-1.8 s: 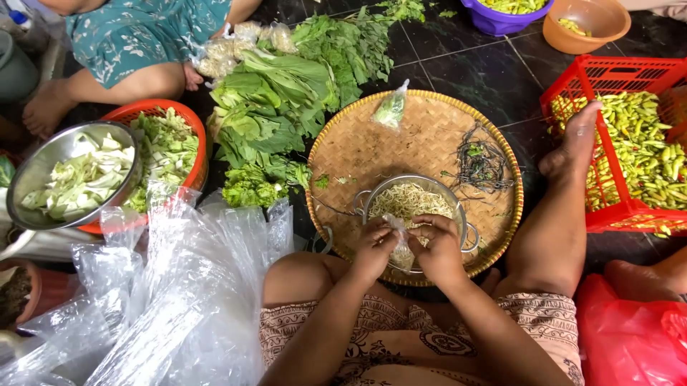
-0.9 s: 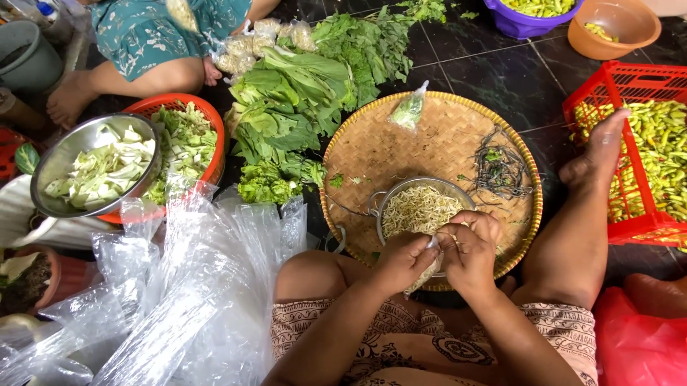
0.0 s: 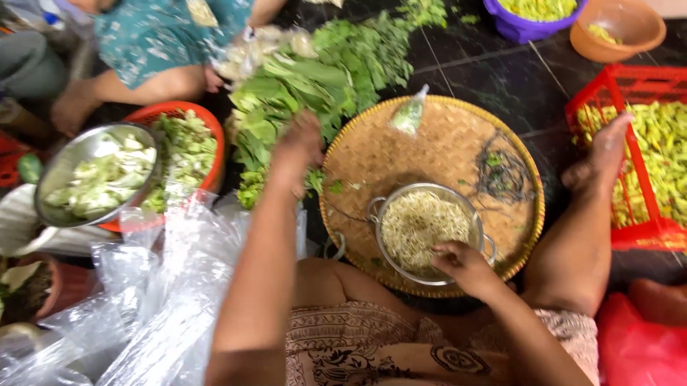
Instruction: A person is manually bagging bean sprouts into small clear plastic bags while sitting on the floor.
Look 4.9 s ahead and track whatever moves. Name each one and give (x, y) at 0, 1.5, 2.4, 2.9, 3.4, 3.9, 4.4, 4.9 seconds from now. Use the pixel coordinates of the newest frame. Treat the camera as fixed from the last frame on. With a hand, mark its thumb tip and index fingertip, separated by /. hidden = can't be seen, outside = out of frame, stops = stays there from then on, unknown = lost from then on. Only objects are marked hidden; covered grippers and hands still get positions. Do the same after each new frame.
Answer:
small clear plastic bag for bean sprouts: hidden (289, 230) (415, 229) (416, 246) (413, 244) (412, 238) (406, 234) (380, 224)
left hand: (313, 131)/(320, 125) (288, 200)/(289, 192) (411, 254)/(409, 254) (399, 244)/(402, 249) (409, 250)/(409, 248) (400, 246)/(403, 252) (414, 257)/(412, 246) (377, 231)/(376, 210)
right hand: (432, 262)/(435, 251) (417, 255)/(413, 242) (431, 257)/(434, 244) (426, 268)/(425, 262) (416, 266)/(424, 263) (427, 257)/(428, 248) (416, 273)/(416, 254) (431, 241)/(424, 212)

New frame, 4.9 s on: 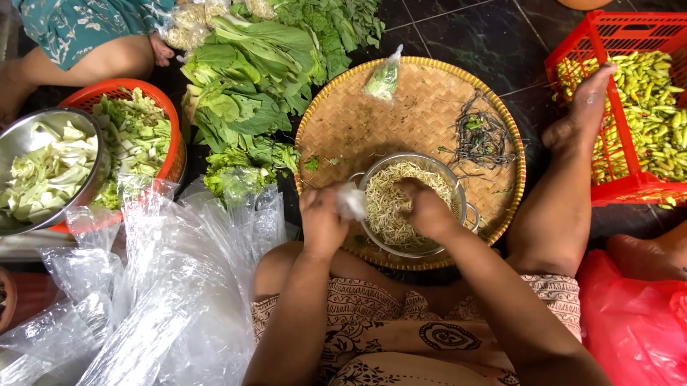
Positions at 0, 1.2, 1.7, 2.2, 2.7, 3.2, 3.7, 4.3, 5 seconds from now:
small clear plastic bag for bean sprouts: (350, 202) (392, 206) (397, 210) (407, 222) (404, 218) (384, 203) (399, 210) (412, 215) (401, 222)
left hand: (347, 209)/(344, 187) (400, 208)/(395, 176) (397, 201)/(392, 199) (396, 204)/(397, 201) (416, 213)/(405, 208) (368, 191)/(366, 197) (391, 191)/(389, 197) (408, 199)/(401, 189) (394, 205)/(390, 205)
right hand: (403, 214)/(394, 185) (405, 207)/(404, 190) (407, 208)/(407, 194) (409, 208)/(404, 201) (401, 203)/(405, 198) (418, 233)/(412, 216) (429, 194)/(430, 173) (413, 204)/(419, 189) (410, 213)/(403, 202)

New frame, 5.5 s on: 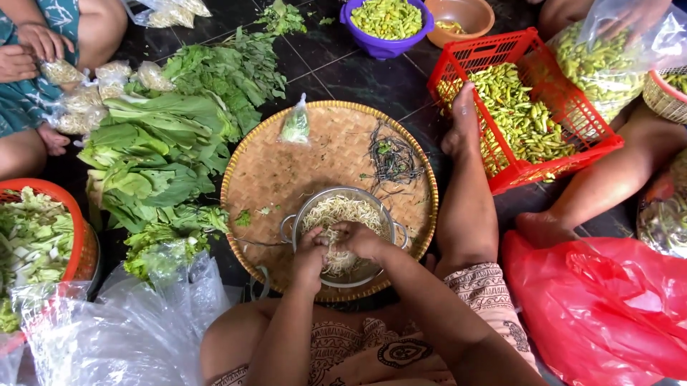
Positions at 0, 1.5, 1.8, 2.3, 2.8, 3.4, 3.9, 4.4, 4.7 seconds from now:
small clear plastic bag for bean sprouts: (336, 253) (336, 257) (337, 259) (334, 252) (331, 254) (333, 253) (329, 253) (330, 243) (327, 226)
left hand: (325, 249)/(317, 229) (326, 246)/(330, 242) (328, 245)/(333, 240) (311, 245)/(313, 242) (315, 241)/(316, 235) (319, 244)/(316, 242) (307, 235)/(307, 236) (308, 236)/(303, 235) (312, 228)/(304, 217)
right hand: (330, 251)/(330, 230) (331, 248)/(331, 228) (336, 238)/(337, 234) (344, 242)/(348, 244) (329, 245)/(335, 233) (324, 251)/(330, 238) (329, 227)/(323, 224) (336, 222)/(333, 218) (336, 206)/(333, 192)

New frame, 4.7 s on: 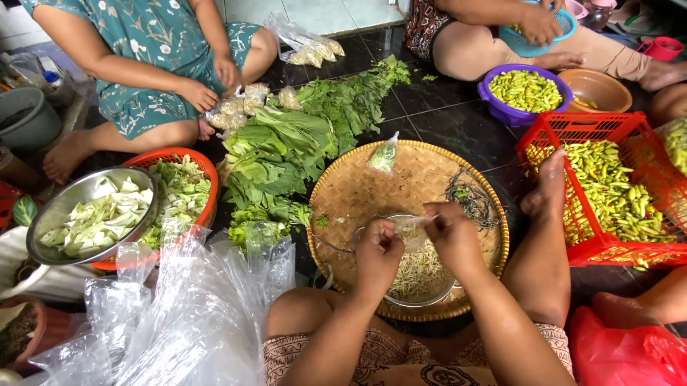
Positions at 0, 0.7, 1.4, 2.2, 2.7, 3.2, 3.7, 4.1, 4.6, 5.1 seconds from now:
small clear plastic bag for bean sprouts: (412, 240) (413, 250) (408, 250) (418, 283) (455, 290) (411, 279) (410, 255) (404, 278) (401, 273) (415, 287)
left hand: (399, 239)/(394, 228) (401, 233)/(401, 224) (432, 279)/(408, 225) (396, 283)/(395, 283) (424, 267)/(427, 265) (399, 268)/(405, 261) (398, 273)/(403, 264) (403, 284)/(407, 280) (406, 278)/(410, 278) (408, 275)/(420, 260)
right hand: (425, 225)/(425, 212) (420, 246)/(405, 216) (417, 232)/(412, 225) (440, 280)/(440, 288) (460, 270)/(455, 273) (417, 269)/(421, 256) (405, 280)/(407, 277) (411, 279)/(412, 273) (414, 281)/(414, 279) (414, 285)/(408, 278)

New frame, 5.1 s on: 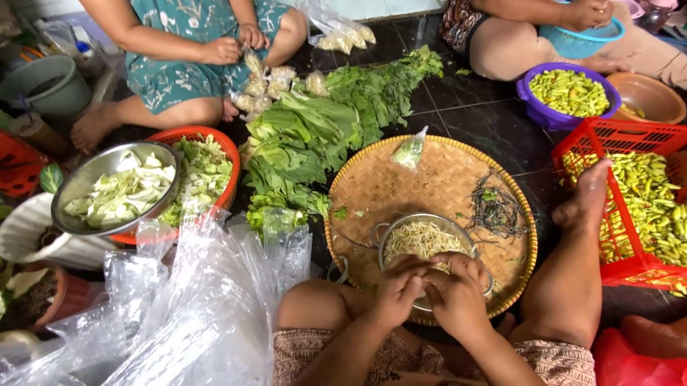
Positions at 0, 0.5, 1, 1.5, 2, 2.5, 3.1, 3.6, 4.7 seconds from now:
small clear plastic bag for bean sprouts: (425, 287) (436, 318) (423, 267) (224, 83) (256, 98) stops
small clear plastic bag for bean sprouts: hidden hidden hidden (281, 221) (382, 241) (382, 244) (393, 252) (406, 248) (393, 242)
left hand: (422, 277)/(435, 262) (439, 300)/(424, 309) (432, 294)/(411, 258) (284, 231)/(260, 225) (371, 237)/(382, 236) (411, 269)/(406, 262) (394, 251)/(398, 255) (399, 252)/(401, 253) (399, 255)/(405, 256)
right hand: (426, 288)/(420, 280) (440, 288)/(438, 288) (412, 236)/(418, 245) (379, 218)/(369, 212) (415, 242)/(405, 232) (415, 265)/(417, 256) (417, 275)/(411, 264) (420, 275)/(423, 268) (413, 264)/(406, 262)

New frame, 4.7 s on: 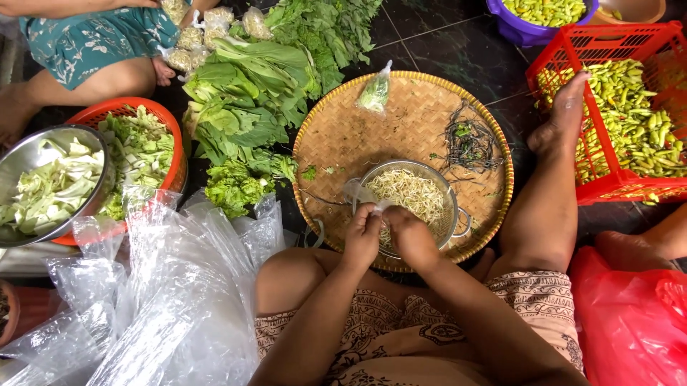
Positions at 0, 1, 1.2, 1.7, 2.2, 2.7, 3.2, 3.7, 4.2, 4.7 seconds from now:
small clear plastic bag for bean sprouts: (368, 199) (364, 205) (367, 206) (379, 195) (385, 199) (389, 215) (389, 205) (375, 210) (372, 207) (378, 203)
left hand: (375, 212)/(382, 212) (369, 208)/(355, 183) (371, 206)/(362, 182) (380, 209)/(371, 185) (385, 216)/(369, 174) (384, 211)/(384, 206) (382, 207)/(379, 202) (366, 205)/(357, 204) (356, 194)/(357, 197) (363, 192)/(364, 193)
right hand: (392, 220)/(385, 219) (379, 226)/(378, 212) (376, 217)/(379, 209) (423, 191)/(414, 170) (404, 208)/(395, 191) (402, 210)/(390, 199) (389, 213)/(398, 200) (399, 204)/(393, 192) (404, 223)/(399, 211) (410, 201)/(407, 187)

